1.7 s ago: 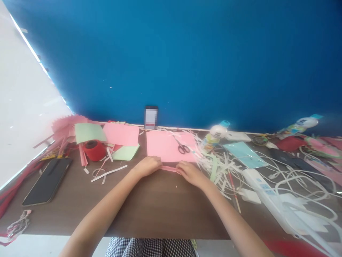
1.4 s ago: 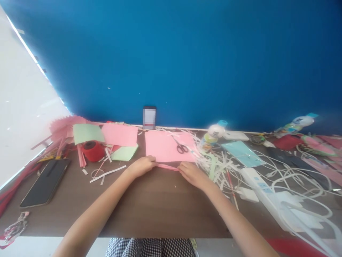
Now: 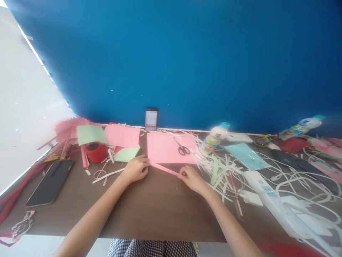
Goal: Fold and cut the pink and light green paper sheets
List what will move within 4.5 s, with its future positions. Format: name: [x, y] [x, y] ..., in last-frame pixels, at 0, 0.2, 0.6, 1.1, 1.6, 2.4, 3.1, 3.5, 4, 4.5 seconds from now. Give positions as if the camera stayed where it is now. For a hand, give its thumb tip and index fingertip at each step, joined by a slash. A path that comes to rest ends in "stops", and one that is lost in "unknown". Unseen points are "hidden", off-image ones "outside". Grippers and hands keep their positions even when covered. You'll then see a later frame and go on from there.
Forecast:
pleated pink paper with green edges: [165, 169] [165, 156] [155, 151] [177, 155] [175, 160] [174, 159] [174, 157] [176, 157] [168, 161] [167, 157]
left hand: [145, 166]/[149, 166] [142, 156]/[140, 149] [160, 150]/[160, 148] [173, 163]/[173, 162] [170, 165]/[168, 170] [161, 163]/[155, 167] [159, 160]/[159, 161] [165, 161]/[162, 154] [168, 162]/[169, 158] [158, 153]/[158, 153]
right hand: [180, 174]/[182, 177] [181, 168]/[182, 171] [162, 166]/[160, 167] [179, 158]/[179, 150] [181, 160]/[182, 158] [194, 155]/[196, 157] [185, 158]/[186, 150] [178, 159]/[180, 157] [170, 163]/[172, 162] [175, 158]/[176, 158]

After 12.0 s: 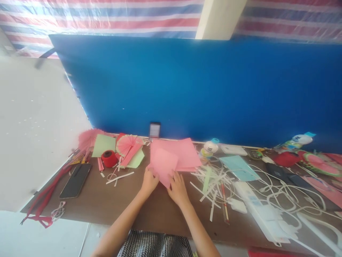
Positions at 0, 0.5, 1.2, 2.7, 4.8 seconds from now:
small pink paper sheet: [164, 166] [161, 176] [161, 166] [159, 172] [159, 170]
light green paper sheet: [104, 146] [104, 146] [104, 146] [104, 146] [99, 140]
left hand: [155, 174]/[155, 169] [147, 182]/[155, 174] [153, 178]/[155, 178] [142, 166]/[146, 163] [92, 147]/[91, 147]
right hand: [170, 186]/[166, 175] [174, 187]/[168, 176] [172, 182]/[170, 182] [171, 183]/[169, 184] [172, 182]/[170, 177]

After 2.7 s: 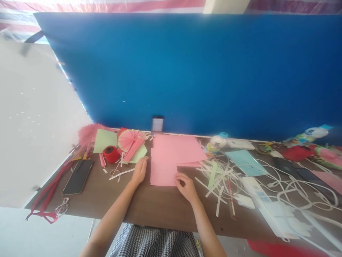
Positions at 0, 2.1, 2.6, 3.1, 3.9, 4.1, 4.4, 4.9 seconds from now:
small pink paper sheet: [164, 168] [163, 165] [163, 165] [164, 162] stops
light green paper sheet: [105, 141] [100, 136] [167, 170] [164, 167] stops
left hand: [145, 162]/[149, 158] [93, 143]/[91, 143] [156, 175]/[162, 180] [157, 177]/[158, 178] [154, 176]/[154, 178] [153, 175]/[153, 177] [153, 174]/[152, 176] [153, 172]/[150, 174]
right hand: [176, 179]/[174, 180] [177, 178]/[174, 173] [179, 180]/[178, 169] [175, 180]/[172, 179] [175, 178]/[175, 180] [174, 179]/[174, 179] [175, 178]/[175, 181] [174, 175]/[177, 180]

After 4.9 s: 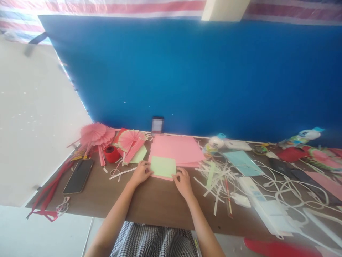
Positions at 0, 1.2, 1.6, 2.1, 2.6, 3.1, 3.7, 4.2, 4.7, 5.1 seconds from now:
small pink paper sheet: [162, 162] [163, 161] [163, 161] [163, 161] [163, 161] [163, 162] [162, 161] [162, 159] [163, 154] [164, 154]
light green paper sheet: [163, 167] [164, 167] [164, 167] [164, 166] [164, 166] [164, 167] [164, 167] [164, 164] [166, 157] [167, 158]
left hand: [153, 172]/[150, 174] [155, 176]/[153, 177] [154, 174]/[153, 176] [153, 172]/[150, 174] [154, 173]/[150, 174] [153, 172]/[150, 174] [155, 183]/[159, 174] [158, 181]/[160, 171] [162, 175]/[163, 167] [163, 176]/[165, 166]
right hand: [174, 175]/[176, 180] [172, 179]/[171, 181] [172, 177]/[173, 180] [172, 175]/[175, 180] [173, 175]/[175, 179] [156, 183]/[156, 175] [159, 185]/[156, 174] [163, 181]/[161, 173] [167, 173]/[164, 166] [168, 174]/[165, 166]

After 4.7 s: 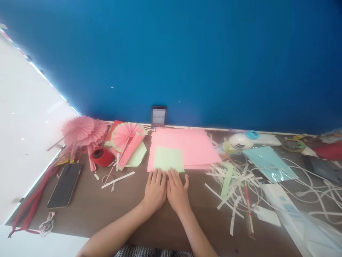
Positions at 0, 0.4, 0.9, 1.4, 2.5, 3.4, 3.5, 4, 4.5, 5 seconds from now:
right hand: [170, 181]/[166, 171] [171, 182]/[169, 171] [172, 182]/[169, 169] [171, 181]/[172, 169] [175, 181]/[173, 169] [177, 170]/[176, 173] [177, 169]/[176, 174] [175, 169]/[177, 174] [176, 170]/[177, 174] [174, 178]/[170, 173]

